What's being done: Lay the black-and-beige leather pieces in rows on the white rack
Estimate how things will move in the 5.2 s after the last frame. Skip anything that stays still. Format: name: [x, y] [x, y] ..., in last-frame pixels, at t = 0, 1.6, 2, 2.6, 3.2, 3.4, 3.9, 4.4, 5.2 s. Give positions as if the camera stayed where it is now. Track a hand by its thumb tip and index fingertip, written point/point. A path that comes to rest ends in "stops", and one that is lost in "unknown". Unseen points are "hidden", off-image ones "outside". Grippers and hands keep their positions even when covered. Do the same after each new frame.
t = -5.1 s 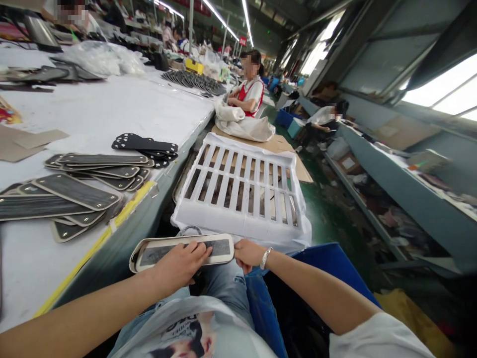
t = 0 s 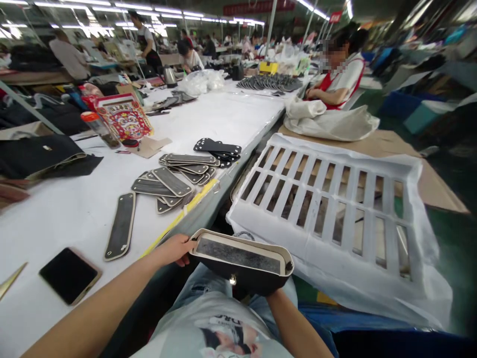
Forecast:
right hand: [258, 260]/[245, 255] [286, 276]/[288, 285] [290, 278]/[285, 282] [290, 282]/[284, 277] [291, 282]/[284, 277] [289, 280]/[285, 278] [289, 277]/[286, 281] [289, 277]/[286, 281] [286, 272]/[286, 279]

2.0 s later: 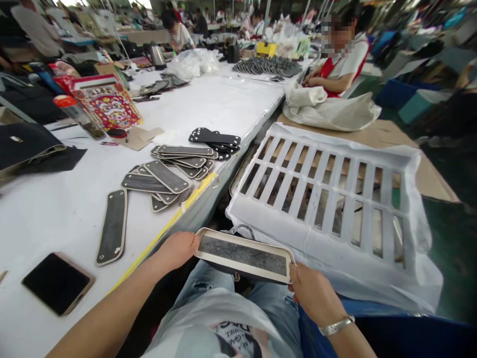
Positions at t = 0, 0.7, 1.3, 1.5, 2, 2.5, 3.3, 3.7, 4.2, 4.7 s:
left hand: [200, 236]/[191, 251] [200, 235]/[194, 253] [199, 237]/[192, 254] [199, 238]/[192, 254] [199, 232]/[192, 254] [200, 238]/[194, 254] [201, 237]/[195, 247] [208, 231]/[203, 240] [202, 242]/[193, 254] [198, 243]/[190, 257]

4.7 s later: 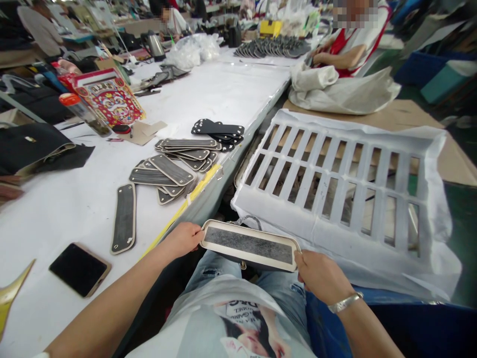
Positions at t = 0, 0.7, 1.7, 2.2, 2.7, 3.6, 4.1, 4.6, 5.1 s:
black handbag with beige-edged base: [249, 248] [249, 247] [244, 244] [241, 246] [241, 244] [240, 244] [240, 244] [238, 243] [245, 249]
left hand: [204, 233]/[197, 246] [203, 228]/[200, 239] [213, 232]/[203, 236] [274, 288]/[283, 269] [274, 269]/[280, 268] [276, 274]/[279, 271] [277, 274]/[280, 269] [254, 266]/[263, 246] [209, 232]/[201, 230]
right hand: [300, 260]/[299, 266] [298, 256]/[299, 268] [299, 262]/[299, 268] [293, 260]/[296, 277] [299, 255]/[304, 276] [299, 254]/[299, 269] [302, 256]/[301, 266] [286, 253]/[299, 267] [289, 255]/[297, 263]

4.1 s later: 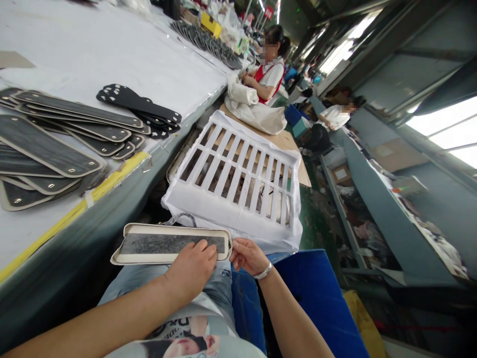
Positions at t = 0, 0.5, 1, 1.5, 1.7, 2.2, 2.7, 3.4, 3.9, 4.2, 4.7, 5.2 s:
black handbag with beige-edged base: [174, 245] [173, 245] [181, 250] [176, 253] [179, 251] [184, 253] [184, 257] [187, 257] [185, 253] [180, 249] stops
left hand: [213, 266]/[215, 260] [192, 267]/[202, 243] [130, 239]/[116, 239] [135, 243]/[141, 218] [181, 236]/[191, 228] [205, 234]/[207, 240] [206, 238]/[207, 244] [219, 240]/[213, 243] [214, 239]/[213, 240] [197, 232]/[196, 233] [192, 236]/[195, 238] [187, 236]/[194, 236]
right hand: [234, 243]/[232, 251] [221, 243]/[231, 253] [223, 245]/[229, 250] [228, 255]/[226, 239] [226, 239]/[222, 228] [224, 234]/[224, 240] [227, 239]/[224, 244] [226, 254]/[222, 240] [221, 238]/[217, 237] [214, 233]/[211, 231] [207, 236]/[202, 232] [198, 236]/[195, 232]

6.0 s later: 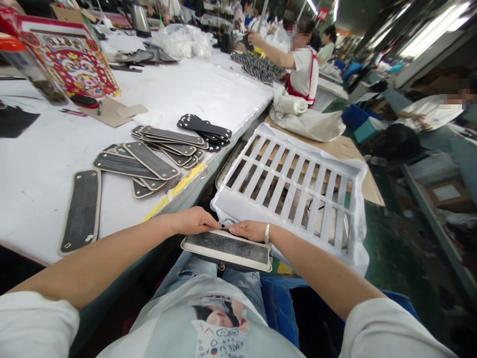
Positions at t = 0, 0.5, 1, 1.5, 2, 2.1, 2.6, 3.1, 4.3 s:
left hand: [208, 229]/[223, 232] [197, 225]/[206, 223] [194, 225]/[207, 225] [192, 226]/[199, 222] [211, 237]/[218, 227] [226, 253]/[236, 241] [255, 270]/[255, 271] [256, 267]/[255, 269] [256, 261]/[254, 264]
right hand: [229, 230]/[221, 230] [221, 227]/[215, 227] [208, 224]/[203, 225] [198, 223]/[198, 228] [257, 227]/[250, 226] [272, 229]/[264, 226] [271, 272]/[267, 270] [270, 273]/[266, 273] [269, 266]/[270, 260]

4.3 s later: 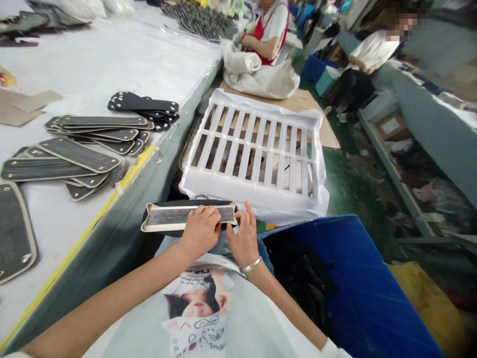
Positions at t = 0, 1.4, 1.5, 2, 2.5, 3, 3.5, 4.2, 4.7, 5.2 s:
black handbag with beige-edged base: [189, 217] [189, 215] [189, 216] [192, 216] [190, 215] [190, 217] [185, 218] [189, 219] [170, 211] [190, 217]
left hand: [218, 223]/[217, 226] [198, 225]/[196, 228] [195, 229]/[196, 229] [183, 225]/[180, 228] [154, 230]/[154, 232] [155, 228]/[155, 231] [140, 229]/[142, 232] [141, 229]/[140, 223] [161, 228]/[161, 193] unknown
right hand: [232, 223]/[233, 218] [206, 245]/[203, 225] [204, 245]/[202, 225] [197, 248]/[198, 224] [185, 251]/[183, 224] [172, 255]/[170, 228] [167, 256]/[164, 229] [168, 252]/[165, 227] unknown

